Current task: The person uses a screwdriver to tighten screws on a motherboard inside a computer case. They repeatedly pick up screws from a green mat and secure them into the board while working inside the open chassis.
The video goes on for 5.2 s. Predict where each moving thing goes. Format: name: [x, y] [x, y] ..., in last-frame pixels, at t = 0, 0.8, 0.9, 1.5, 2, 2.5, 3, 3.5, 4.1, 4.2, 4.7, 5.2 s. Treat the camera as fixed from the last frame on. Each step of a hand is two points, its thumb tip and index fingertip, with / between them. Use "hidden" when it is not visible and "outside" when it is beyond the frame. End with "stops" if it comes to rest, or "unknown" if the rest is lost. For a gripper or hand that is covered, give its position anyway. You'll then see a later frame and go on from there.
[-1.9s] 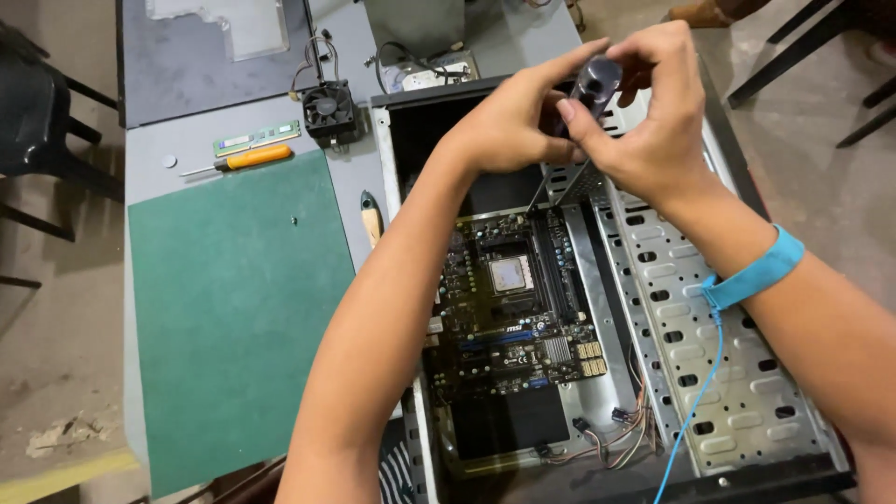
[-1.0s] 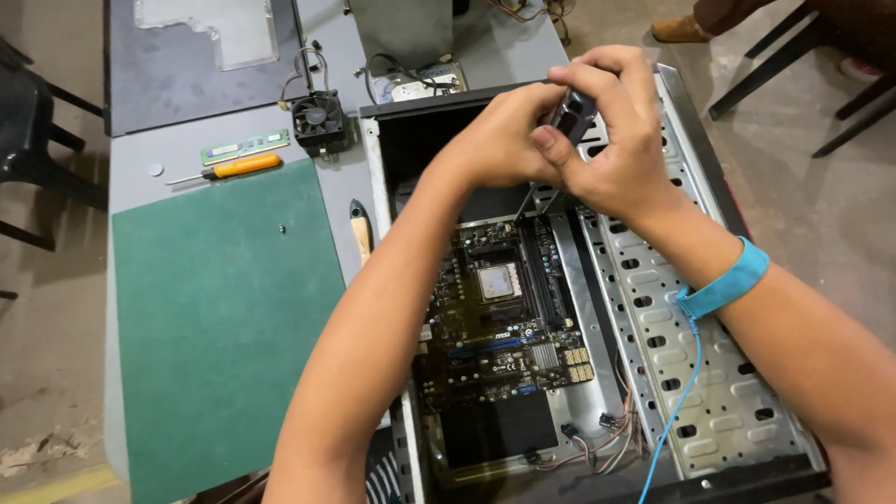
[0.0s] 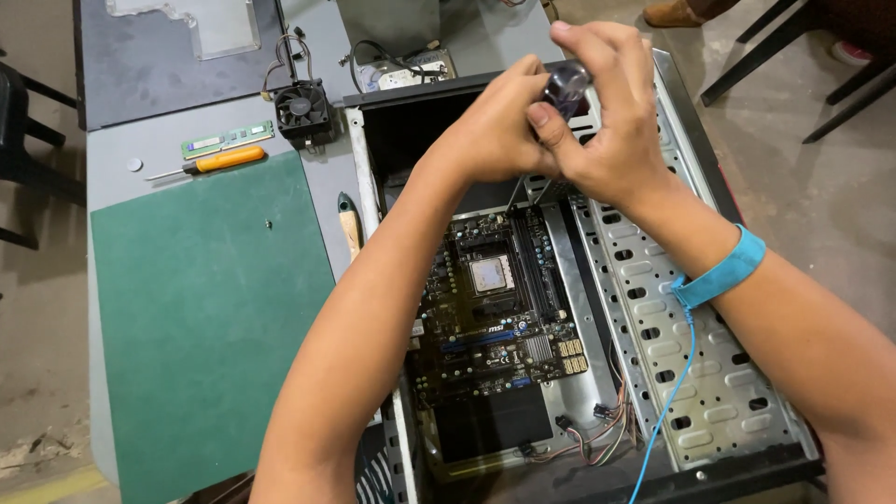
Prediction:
large screwdriver with dark translucent handle: [552, 120] [551, 117] [553, 115] [569, 104] [613, 86] [618, 84] [595, 91] [585, 94] [508, 105] [449, 123] [419, 144] [414, 148]
left hand: [559, 160]/[555, 117] [542, 165]/[556, 122] [542, 165]/[553, 123] [494, 213]/[493, 176] [493, 214]/[493, 208] [424, 156]/[388, 163] [244, 223]/[255, 214] [256, 228]/[258, 215] [287, 153]/[296, 127] [356, 174]/[364, 129] [406, 186]/[407, 146] [381, 191]/[393, 151]
right hand: [537, 105]/[559, 30] [551, 91]/[586, 46] [560, 89]/[582, 41] [548, 92]/[606, 6] [623, 51]/outside [647, 40]/outside [600, 56]/outside [588, 65]/[641, 2] [507, 93]/[562, 6] [450, 113]/[489, 19] [406, 154]/[431, 67] [404, 156]/[418, 83]

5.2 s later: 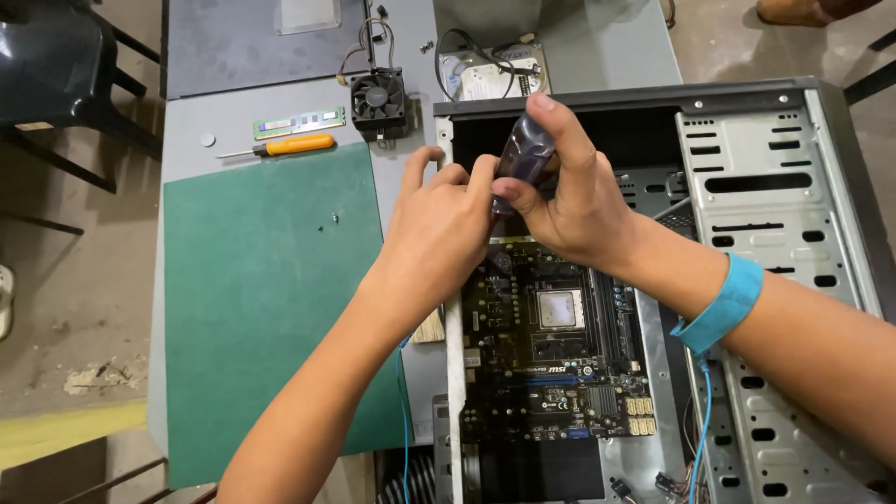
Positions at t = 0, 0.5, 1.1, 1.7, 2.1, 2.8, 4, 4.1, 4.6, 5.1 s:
large screwdriver with dark translucent handle: [514, 179] [514, 180] [516, 177] [500, 174] [489, 175] [484, 174] [485, 185] [486, 179] [484, 183] [490, 177]
left hand: [465, 217]/[487, 177] [460, 215]/[487, 178] [459, 217]/[486, 181] [485, 211]/[483, 114] [483, 185]/[462, 106] [519, 182]/[478, 113] [508, 168]/[453, 152] [502, 175]/[459, 118] [503, 174]/[467, 158] [488, 188]/[483, 171]
right hand: [502, 188]/[538, 110] [502, 186]/[538, 111] [503, 186]/[536, 111] [480, 182]/[519, 102] [486, 157]/[472, 102] [465, 133]/[501, 104] [457, 137]/[473, 125] [484, 135]/[449, 103] [453, 156]/[476, 132] [454, 154]/[451, 108]

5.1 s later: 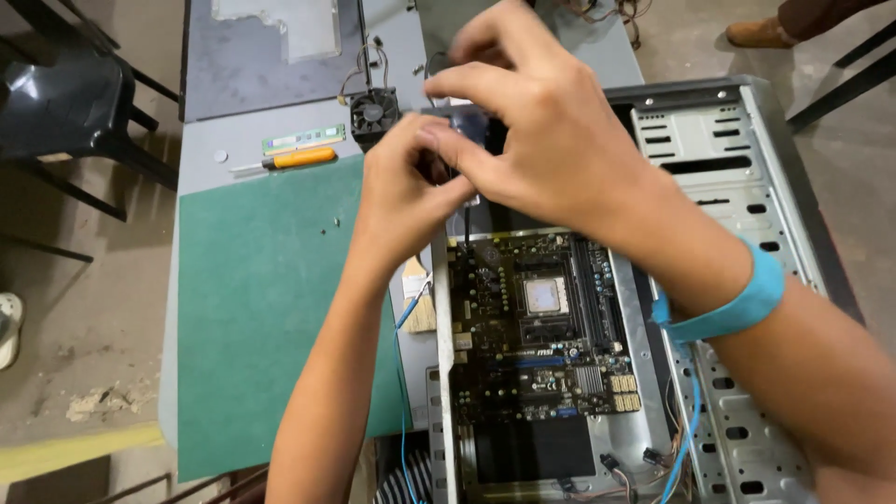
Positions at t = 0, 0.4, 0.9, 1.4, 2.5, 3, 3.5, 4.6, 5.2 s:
left hand: [468, 171]/[463, 156] [476, 167]/[465, 113] [476, 179]/[474, 128] [475, 177]/[477, 141] [476, 188]/[464, 161] [487, 192]/[464, 159] [495, 196]/[462, 154] [483, 192]/[462, 160] [478, 192]/[462, 157]
right hand: [435, 133]/[431, 95] [467, 128]/[427, 117] [471, 120]/[447, 104] [460, 129]/[429, 108] [470, 146]/[444, 130] [446, 153]/[437, 131] [444, 173]/[465, 98] [456, 132]/[461, 89] [457, 138]/[465, 101]

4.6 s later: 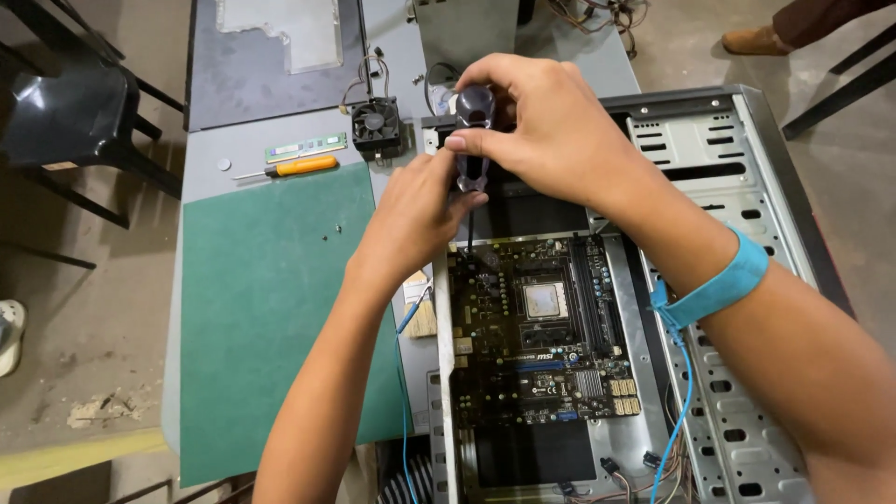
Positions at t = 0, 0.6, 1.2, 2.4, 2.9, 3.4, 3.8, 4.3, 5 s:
large screwdriver with dark translucent handle: [473, 151] [473, 153] [474, 154] [472, 162] [475, 167] [484, 160] [464, 159] [467, 162] [544, 56]
left hand: [481, 199]/[460, 167] [476, 199]/[460, 165] [476, 202]/[462, 162] [484, 206]/[469, 146] [512, 194]/[482, 151] [517, 189]/[476, 173] [483, 191]/[465, 160] [478, 214]/[439, 187] [464, 223]/[476, 205]
right hand: [453, 142]/[458, 100] [454, 147]/[462, 111] [454, 147]/[461, 119] [466, 153]/[445, 116] [473, 133]/[453, 111] [450, 137]/[462, 79] [446, 150]/[437, 104] [436, 169]/[441, 173] outside/[537, 9]

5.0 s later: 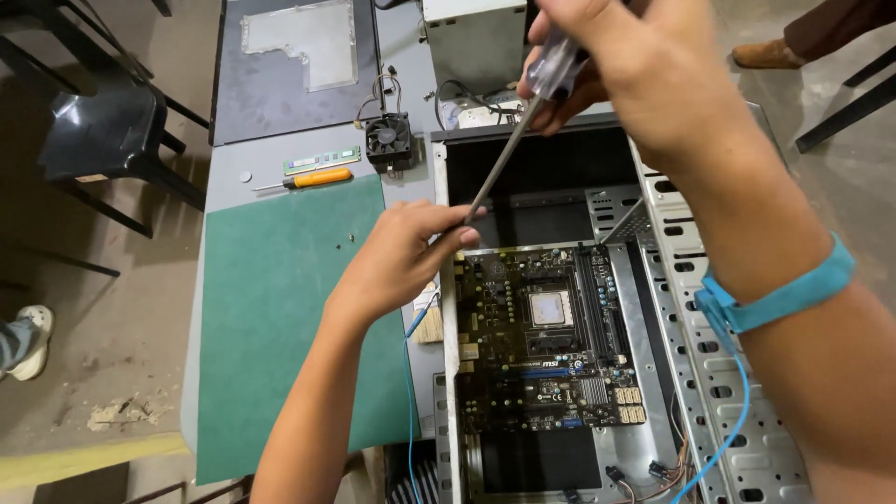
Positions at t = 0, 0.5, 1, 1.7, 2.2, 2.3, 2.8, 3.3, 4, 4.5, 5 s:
large screwdriver with dark translucent handle: [543, 84] [552, 58] [610, 99] [607, 102] [580, 124] [564, 135] [558, 271] [500, 357] [490, 358] [493, 350] [504, 351]
small silver screw: [466, 221] hidden hidden hidden hidden hidden [360, 221] stops
left hand: [471, 236]/[483, 219] [346, 235]/[343, 220] [366, 246]/[345, 218] [377, 228]/[356, 218] [360, 210]/[351, 203] [351, 204]/[345, 191] [503, 367]/[490, 277] [480, 403]/[454, 326] [473, 391]/[472, 329] [489, 388]/[485, 323] [512, 377]/[493, 323]
right hand: [546, 2]/[537, 43] outside/[567, 10] [617, 19]/[578, 58] [623, 18]/[577, 51] [584, 53]/[570, 84] [563, 77]/[551, 121] [517, 284]/[525, 278] [473, 389]/[477, 355] [468, 387]/[476, 360] [472, 385]/[484, 372] [489, 387]/[487, 366]

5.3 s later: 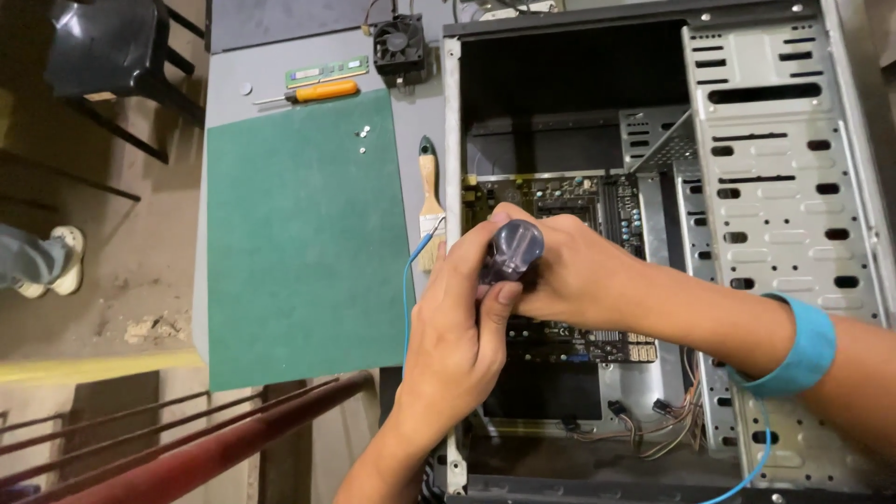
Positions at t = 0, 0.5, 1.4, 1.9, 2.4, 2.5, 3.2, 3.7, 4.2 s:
large screwdriver with dark translucent handle: [507, 258] [517, 255] [518, 260] [519, 261] [518, 259] [518, 259] [520, 258] [521, 267] [550, 278]
left hand: [506, 283]/[499, 226] [507, 282]/[507, 225] [506, 282]/[505, 225] [507, 284]/[504, 227] [507, 285]/[503, 230] [506, 284]/[502, 229] [506, 283]/[504, 228] [511, 292]/[506, 237] [553, 299]/[554, 232]
right hand: [484, 299]/[503, 262] [489, 298]/[507, 265] [492, 297]/[510, 265] [486, 297]/[512, 266] [485, 297]/[509, 267] [485, 297]/[513, 267] [485, 297]/[510, 266] [485, 306]/[507, 269] [518, 325]/[525, 279]

